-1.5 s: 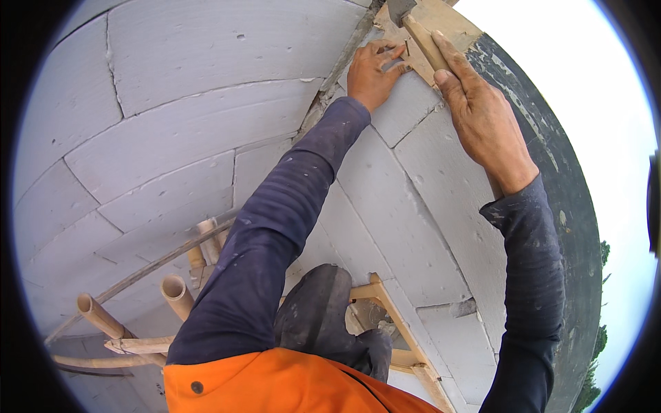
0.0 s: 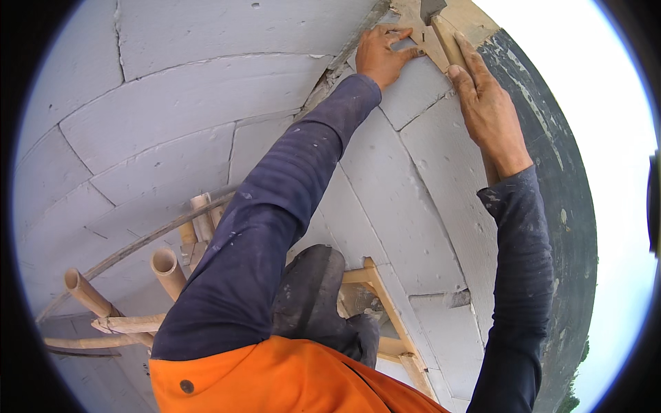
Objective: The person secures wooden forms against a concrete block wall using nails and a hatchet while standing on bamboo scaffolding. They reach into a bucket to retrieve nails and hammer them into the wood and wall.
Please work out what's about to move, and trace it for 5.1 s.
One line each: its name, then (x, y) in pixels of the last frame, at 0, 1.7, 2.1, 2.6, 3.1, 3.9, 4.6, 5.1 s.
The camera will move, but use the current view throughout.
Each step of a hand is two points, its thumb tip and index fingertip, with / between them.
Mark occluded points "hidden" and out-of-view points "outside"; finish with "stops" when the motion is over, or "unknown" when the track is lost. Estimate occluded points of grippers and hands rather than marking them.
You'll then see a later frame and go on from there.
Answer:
hatchet with wooden handle: (459, 60) (451, 59) (464, 186) (405, 226) (404, 390) (580, 354) (568, 352) (570, 348)
left hand: (419, 50)/(409, 30) (399, 58)/(404, 33) (434, 52)/(432, 16) (478, 52)/(491, 37) unknown
right hand: (456, 69)/(469, 37) (446, 77)/(457, 50) (448, 197)/(452, 201) (411, 250)/(414, 240) outside/(403, 403) (587, 339)/(578, 337) (565, 350)/(563, 339) (574, 337)/(562, 333)

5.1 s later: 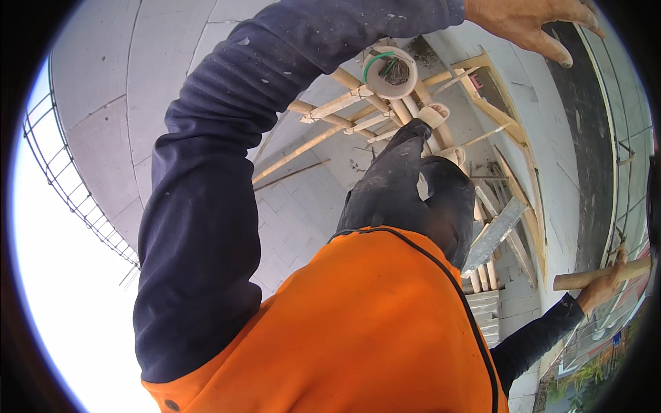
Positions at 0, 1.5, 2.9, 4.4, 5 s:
hatchet with wooden handle: (615, 273) (593, 298) (571, 312) (567, 313) (565, 313)
right hand: (622, 264)/(623, 247) (590, 291)/(593, 283) (572, 292)/(578, 310) (569, 296)/(576, 310) (565, 298)/(578, 308)

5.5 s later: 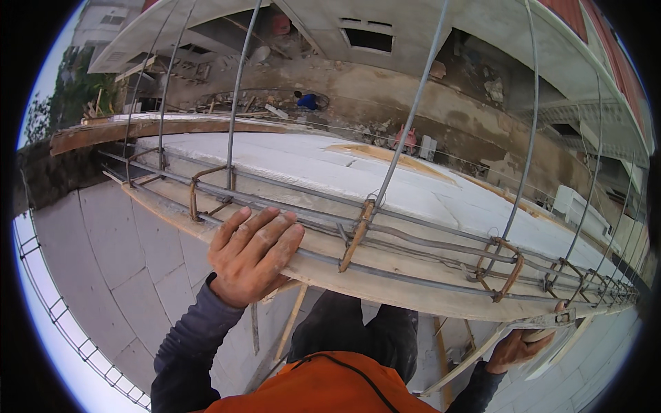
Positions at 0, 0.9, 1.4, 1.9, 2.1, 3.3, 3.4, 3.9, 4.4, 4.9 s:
hatchet with wooden handle: (539, 328) (539, 316) (539, 311) (539, 308) (538, 307) (542, 302) (544, 304) (538, 312) (521, 296) (527, 326)
left hand: (301, 260)/(299, 228) (304, 254)/(301, 225) (301, 250)/(304, 220) (303, 255)/(306, 219) (305, 255)/(306, 218) (300, 255)/(309, 217) (301, 255)/(310, 216) (299, 248)/(308, 210) (289, 230)/(291, 200) (418, 320)/(449, 317)
right hand: (531, 317)/(556, 312) (528, 311)/(558, 310) (526, 308)/(555, 305) (526, 308)/(558, 303) (526, 307)/(557, 303) (528, 300)/(557, 298) (529, 301)/(559, 299) (523, 309)/(553, 305) (512, 307)/(531, 310) (519, 331)/(538, 330)

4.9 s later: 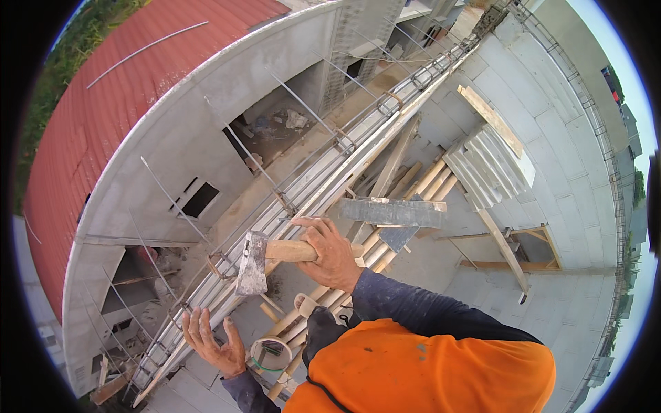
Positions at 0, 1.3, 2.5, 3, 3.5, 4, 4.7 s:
hatchet with wooden handle: (287, 251) (438, 250) (416, 140) (449, 227) (447, 196) hidden hidden
left hand: (223, 323)/(206, 310) (394, 117)/(384, 115) (384, 121)/(373, 119) (390, 119)/(379, 116) (390, 120)/(379, 117) (390, 122)/(375, 118) (383, 126)/(370, 116)
right hand: (295, 257)/(302, 238) (434, 259)/(439, 261) (419, 121)/(408, 129) (438, 217)/(439, 223) (435, 195)/(436, 198) (437, 203)/(437, 203) (432, 196)/(435, 198)

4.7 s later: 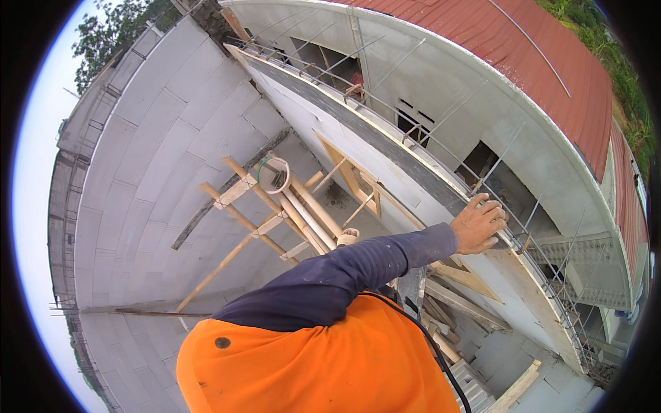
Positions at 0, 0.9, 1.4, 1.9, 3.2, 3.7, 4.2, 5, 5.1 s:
hatchet with wooden handle: hidden hidden hidden (427, 236) (442, 187) (333, 66) (257, 47) (251, 46) (253, 44)
left hand: (494, 240)/(502, 224) (432, 182)/(441, 151) (411, 171)/(418, 141) (246, 86)/(246, 71) (239, 58)/(239, 52) (242, 55)/(240, 48) stops
right hand: (420, 335)/(417, 340) (428, 317)/(425, 319) (421, 320)/(422, 322) (414, 245)/(435, 237) (427, 173)/(456, 195) (319, 65)/(346, 66) (246, 42)/(253, 39) stops

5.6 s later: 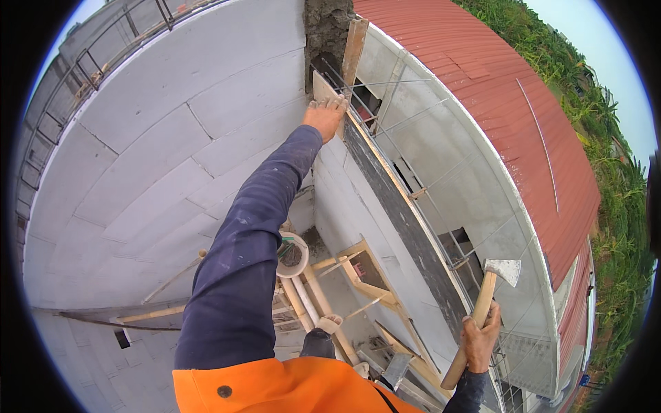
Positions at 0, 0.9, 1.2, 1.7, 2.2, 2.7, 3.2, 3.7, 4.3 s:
hatchet with wooden handle: (479, 312) (496, 405) outside outside outside outside outside (509, 412) (509, 411)
left hand: (332, 121)/(345, 101) (465, 346)/(490, 326) (458, 341)/(480, 321) (458, 342)/(484, 328) (450, 339)/(479, 330) (450, 333)/(474, 324) (490, 409)/(507, 404) (494, 412)/(500, 405) (495, 410)/(499, 404)
right hand: (470, 317)/(482, 302) (489, 403)/(495, 407) outside outside outside outside outside stops

